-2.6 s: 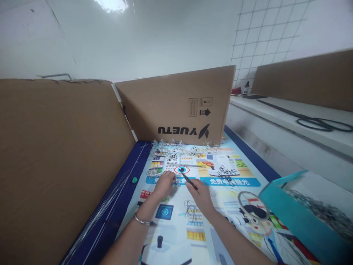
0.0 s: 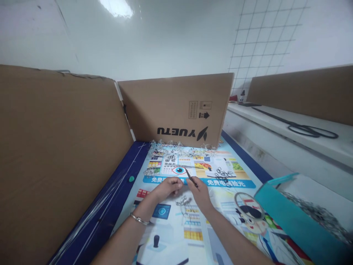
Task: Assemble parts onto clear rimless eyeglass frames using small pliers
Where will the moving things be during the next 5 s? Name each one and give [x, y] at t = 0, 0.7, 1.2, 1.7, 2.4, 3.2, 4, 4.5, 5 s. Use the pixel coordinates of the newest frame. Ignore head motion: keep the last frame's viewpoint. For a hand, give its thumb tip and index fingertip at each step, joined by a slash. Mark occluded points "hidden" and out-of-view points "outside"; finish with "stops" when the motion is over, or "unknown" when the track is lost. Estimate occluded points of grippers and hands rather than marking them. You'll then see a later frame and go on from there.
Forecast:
small dark pliers: [191, 178] [190, 178] [189, 178] [187, 181] [183, 184] [183, 186] [184, 186] [181, 189] [180, 189]
clear rimless eyeglass frame: [183, 193] [181, 190] [179, 196] [177, 194] [171, 190] [172, 193] [173, 194] [172, 196] [172, 198]
left hand: [183, 185]/[182, 188] [179, 179]/[178, 183] [176, 186]/[178, 191] [172, 184]/[174, 184] [168, 180]/[169, 182] [172, 183]/[172, 188] [171, 184]/[171, 190] [169, 181]/[169, 186] [170, 185]/[170, 186]
right hand: [188, 180]/[190, 186] [188, 180]/[190, 186] [187, 180]/[188, 187] [185, 182]/[186, 187] [182, 187]/[183, 190] [181, 188]/[182, 190] [182, 188]/[183, 190] [182, 192]/[182, 188] [184, 190]/[184, 187]

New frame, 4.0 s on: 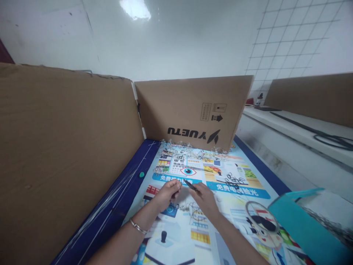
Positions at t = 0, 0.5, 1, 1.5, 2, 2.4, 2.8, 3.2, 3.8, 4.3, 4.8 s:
small dark pliers: [192, 188] [189, 190] [189, 190] [186, 193] [190, 189] stops

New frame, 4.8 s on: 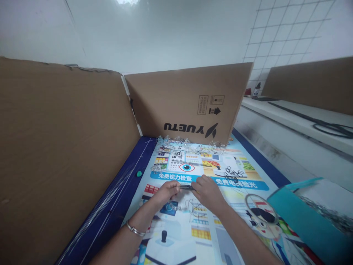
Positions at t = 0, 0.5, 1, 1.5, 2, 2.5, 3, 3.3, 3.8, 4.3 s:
right hand: [193, 189]/[194, 187] [192, 190]/[193, 191] [190, 190]/[195, 197] [189, 191]/[192, 195] [192, 191]/[192, 189] stops

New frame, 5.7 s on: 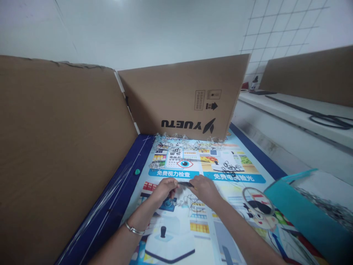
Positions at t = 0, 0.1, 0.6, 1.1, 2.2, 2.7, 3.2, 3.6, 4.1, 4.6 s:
left hand: [179, 183]/[178, 188] [180, 182]/[178, 188] [179, 180]/[177, 185] [173, 176]/[172, 179] [174, 178]/[174, 182] [174, 178]/[174, 182] [174, 177]/[174, 181] [178, 180]/[178, 182] [176, 180]/[175, 182] [174, 175]/[176, 181]

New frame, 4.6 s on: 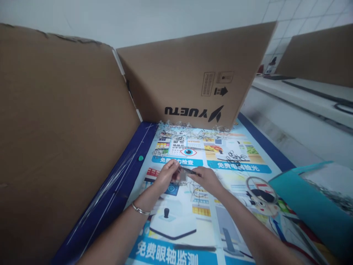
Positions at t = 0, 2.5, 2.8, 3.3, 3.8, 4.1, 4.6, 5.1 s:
small dark pliers: [191, 172] [202, 157] [195, 167] [194, 173] [193, 176] stops
right hand: [189, 174]/[193, 178] [201, 166]/[200, 164] [196, 172]/[199, 175] [194, 176]/[196, 178] stops

